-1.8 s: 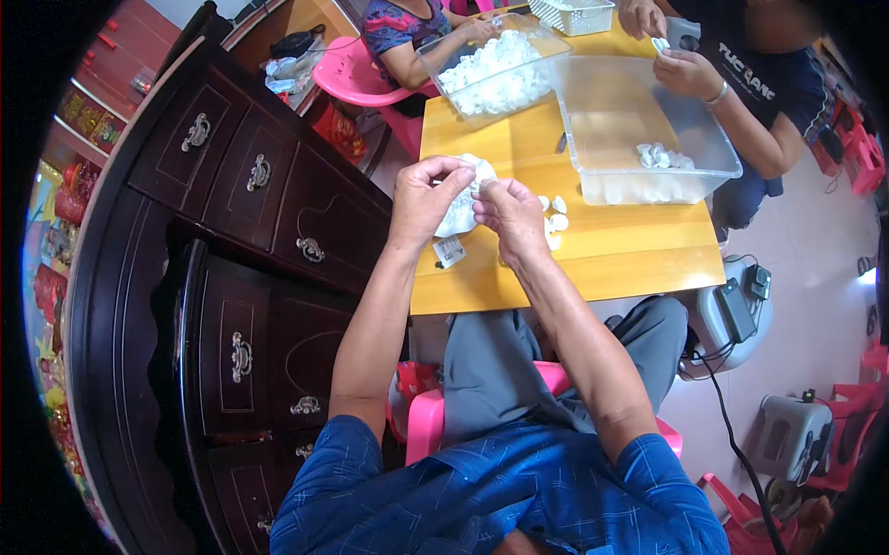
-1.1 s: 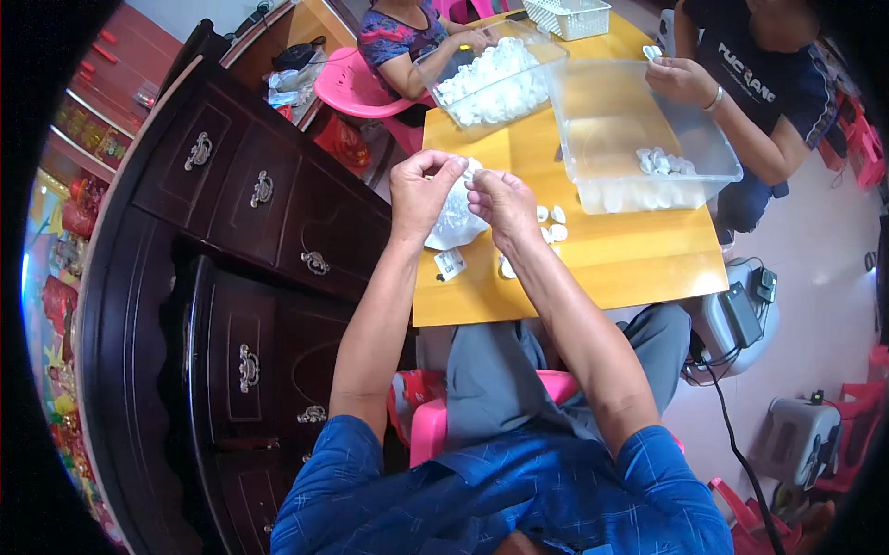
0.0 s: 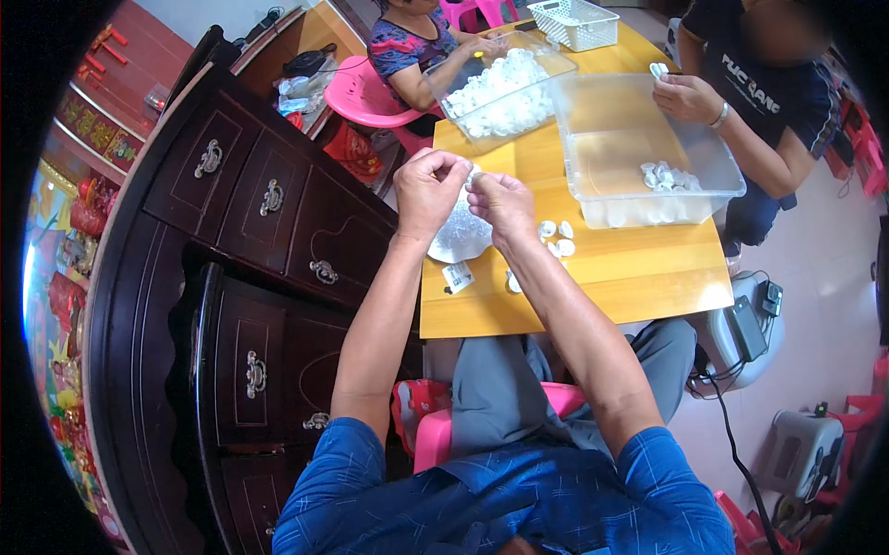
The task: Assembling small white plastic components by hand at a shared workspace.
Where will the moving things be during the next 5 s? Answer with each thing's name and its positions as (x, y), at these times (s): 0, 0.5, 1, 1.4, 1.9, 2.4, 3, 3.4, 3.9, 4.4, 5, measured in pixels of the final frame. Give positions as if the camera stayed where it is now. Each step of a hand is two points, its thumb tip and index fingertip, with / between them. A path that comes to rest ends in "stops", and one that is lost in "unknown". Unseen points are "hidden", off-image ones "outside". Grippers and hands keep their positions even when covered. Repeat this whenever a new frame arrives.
small white plastic component: (472, 178) (472, 174) (469, 173) (473, 180) (488, 176) (487, 203) (500, 234) (523, 221) (470, 313) (458, 321) (413, 218)
left hand: (465, 163)/(460, 165) (463, 166)/(458, 167) (455, 156)/(453, 153) (463, 170)/(462, 170) (427, 320)/(423, 301) (468, 205)/(468, 196) (497, 225)/(493, 223) (518, 227)/(512, 225) (461, 312)/(460, 311) (451, 319)/(449, 320) (405, 216)/(406, 218)
right hand: (474, 175)/(474, 179) (473, 175)/(472, 180) (474, 177)/(474, 181) (474, 179)/(475, 184) (495, 180)/(494, 191) (490, 206)/(490, 212) (504, 224)/(504, 231) (525, 227)/(523, 230) (570, 276)/(567, 260) (568, 269)/(568, 260) (585, 262)/(586, 255)

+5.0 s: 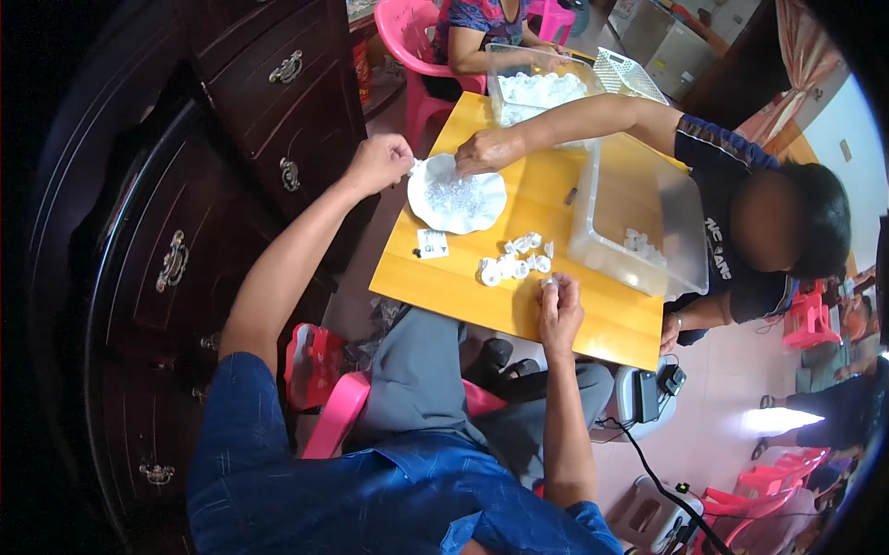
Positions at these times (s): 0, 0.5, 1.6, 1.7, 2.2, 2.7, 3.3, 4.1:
small white plastic component: (414, 166) (510, 68) hidden hidden hidden hidden hidden hidden
small white plastic component: (550, 283) (549, 290) (551, 335) (548, 339) (541, 349) (539, 353) (534, 353) (530, 352)
left hand: (409, 160)/(407, 163) (506, 62)/(504, 61) (451, 210)/(452, 213) (450, 209)/(452, 211) (444, 210)/(450, 215) (451, 220)/(454, 214) (454, 218)/(452, 215) (500, 284)/(499, 287)
right hand: (551, 284)/(553, 278) (547, 289)/(549, 281) (556, 340)/(557, 323) (552, 344)/(553, 329) (544, 356)/(544, 338) (541, 358)/(541, 340) (538, 358)/(540, 338) (531, 362)/(535, 339)

